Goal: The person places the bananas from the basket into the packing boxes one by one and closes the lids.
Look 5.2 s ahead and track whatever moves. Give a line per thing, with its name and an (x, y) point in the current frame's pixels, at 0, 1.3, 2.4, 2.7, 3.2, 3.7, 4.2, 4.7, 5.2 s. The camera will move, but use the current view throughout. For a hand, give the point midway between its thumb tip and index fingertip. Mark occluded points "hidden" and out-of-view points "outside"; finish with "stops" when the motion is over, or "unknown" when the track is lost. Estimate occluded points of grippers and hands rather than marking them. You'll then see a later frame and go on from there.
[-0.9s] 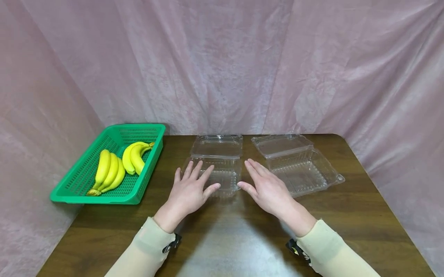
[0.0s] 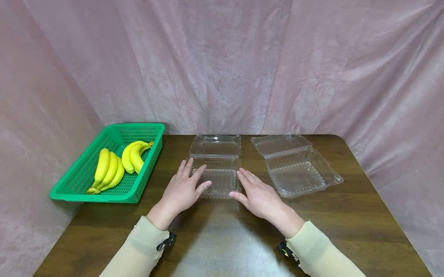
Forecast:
left hand: (206, 174) (201, 175) (202, 173) (196, 170) (192, 166) (183, 162) (174, 156) (163, 152) (155, 149)

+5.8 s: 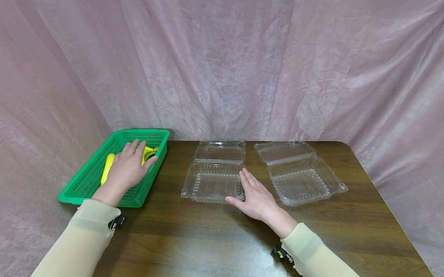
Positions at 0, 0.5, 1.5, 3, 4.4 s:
left hand: (149, 149) (144, 146) (135, 145) (133, 148) (143, 157)

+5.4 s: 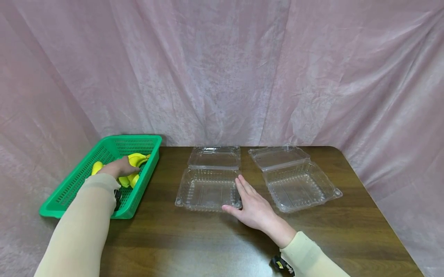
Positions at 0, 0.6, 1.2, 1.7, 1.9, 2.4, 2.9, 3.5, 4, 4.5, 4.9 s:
bunch of yellow bananas: (133, 162) (132, 161) (130, 157) (127, 149) (124, 144) (123, 140) (136, 136) (155, 138) (167, 143) (181, 151) (187, 156)
left hand: (130, 164) (128, 162) (127, 159) (122, 149) (119, 146) (118, 139) (132, 136) (148, 139) (161, 144) (175, 151) (182, 156)

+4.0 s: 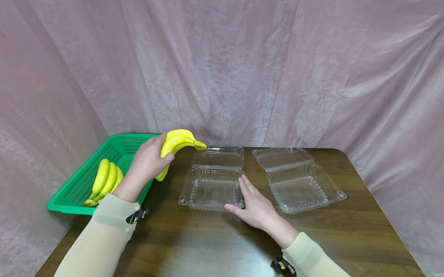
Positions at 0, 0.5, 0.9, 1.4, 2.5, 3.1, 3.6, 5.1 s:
bunch of yellow bananas: (172, 142) (186, 150) (192, 155) (201, 164) (210, 170) (212, 175) (213, 179) (216, 182)
left hand: (166, 143) (180, 150) (186, 155) (195, 162) (205, 168) (208, 172) (211, 176) (213, 180)

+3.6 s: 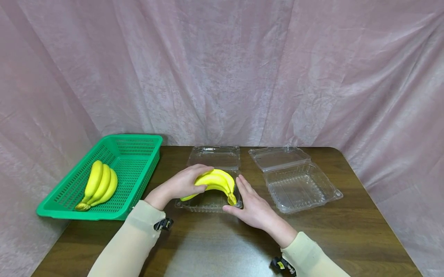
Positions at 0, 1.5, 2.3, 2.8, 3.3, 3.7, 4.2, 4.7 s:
left hand: (208, 177) (210, 181) (207, 172) (197, 163) (193, 161) stops

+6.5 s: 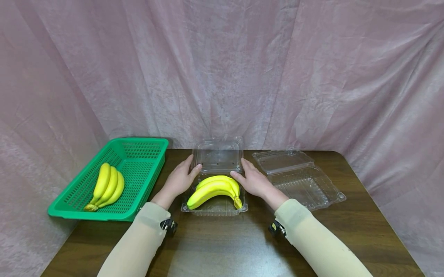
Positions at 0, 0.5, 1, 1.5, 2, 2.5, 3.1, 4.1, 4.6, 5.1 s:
clear plastic clamshell box: (216, 178) (216, 176) (216, 175) (216, 175) (215, 176) (215, 179) (215, 183) (214, 190) stops
left hand: (194, 160) (191, 156) (189, 155) (187, 156) (187, 158) (187, 160) (185, 166) (181, 175) (180, 179) (182, 186)

